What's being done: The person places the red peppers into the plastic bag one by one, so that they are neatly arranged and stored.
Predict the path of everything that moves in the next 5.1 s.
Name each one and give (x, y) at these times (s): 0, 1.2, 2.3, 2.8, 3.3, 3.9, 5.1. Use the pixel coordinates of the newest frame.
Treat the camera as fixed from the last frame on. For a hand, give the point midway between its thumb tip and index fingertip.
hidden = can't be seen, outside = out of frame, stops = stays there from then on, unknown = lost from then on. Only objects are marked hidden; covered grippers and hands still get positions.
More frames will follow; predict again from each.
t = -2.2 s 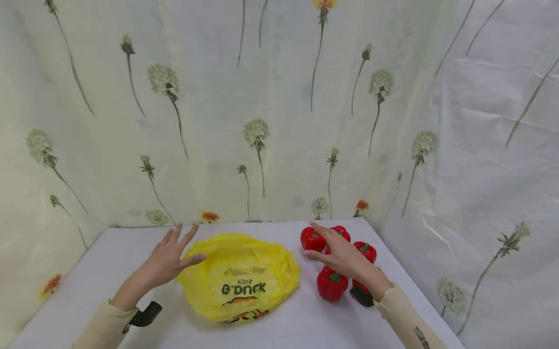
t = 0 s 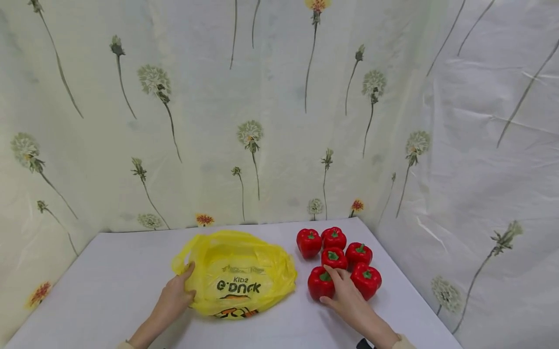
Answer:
red bell pepper: (321, 283) (311, 279) (312, 279) (312, 280) (313, 278) (312, 276) (307, 271)
left hand: (208, 272) (215, 266) (215, 268) (215, 269) (215, 269) stops
right hand: (331, 281) (323, 275) (323, 276) (324, 276) (325, 274) (324, 274) (319, 268)

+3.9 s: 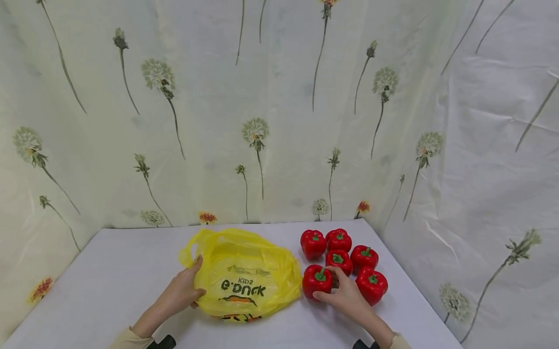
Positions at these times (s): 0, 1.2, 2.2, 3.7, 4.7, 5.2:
red bell pepper: (317, 281) (313, 276) (308, 268) (288, 256) (272, 246) (260, 240)
left hand: (217, 270) (221, 271) (225, 273) stops
right hand: (329, 277) (323, 271) (318, 263) (300, 251) (284, 243) (273, 236)

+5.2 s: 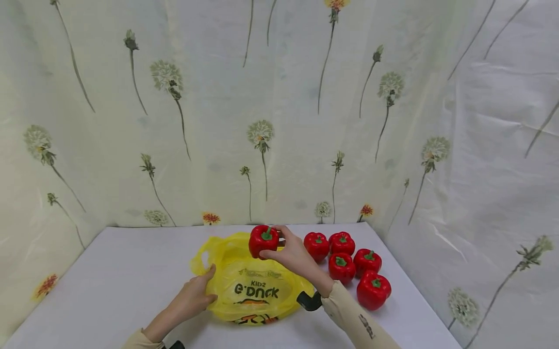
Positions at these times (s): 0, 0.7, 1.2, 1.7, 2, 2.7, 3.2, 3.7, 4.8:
red bell pepper: (264, 241) (252, 243) (243, 249) (237, 256) (237, 256) (234, 260) stops
right hand: (277, 237) (266, 239) (257, 244) (250, 250) (250, 251) (248, 254) (248, 255) (247, 256) (253, 252)

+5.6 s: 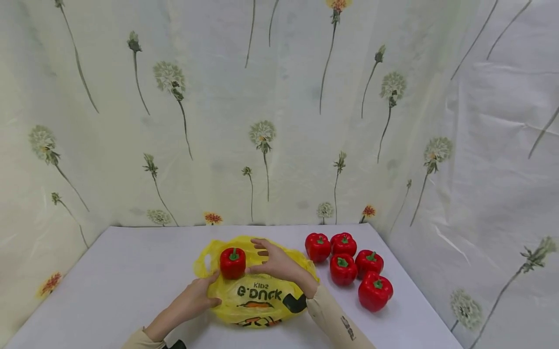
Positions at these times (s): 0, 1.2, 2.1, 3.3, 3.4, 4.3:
right hand: (261, 252) (277, 255) (305, 257) (350, 265) (354, 265) (386, 259)

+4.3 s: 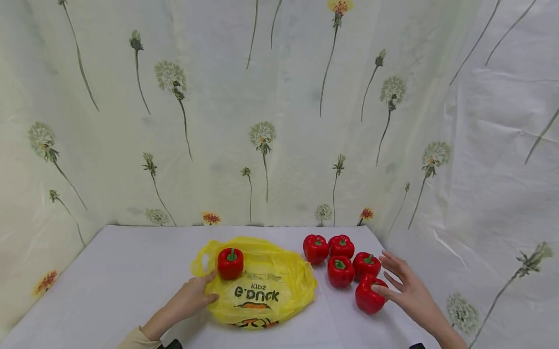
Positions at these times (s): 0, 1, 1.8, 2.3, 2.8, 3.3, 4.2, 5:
right hand: (384, 262) (387, 267) (382, 275) (378, 282) stops

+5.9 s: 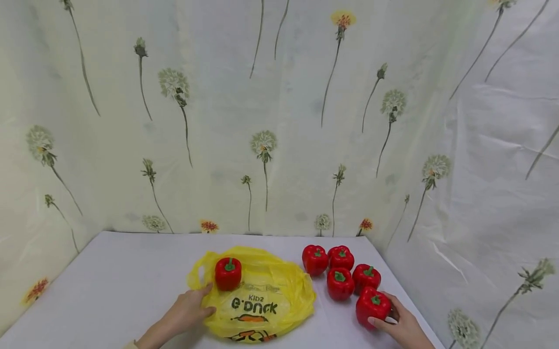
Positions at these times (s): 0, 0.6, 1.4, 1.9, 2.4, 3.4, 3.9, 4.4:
red bell pepper: (373, 307) (370, 309) (359, 306) (340, 297) (323, 283) (291, 260) (280, 250) (268, 252)
right hand: (379, 298) (375, 298) (365, 296) (347, 287) (331, 275) (303, 253) (292, 246) (280, 247)

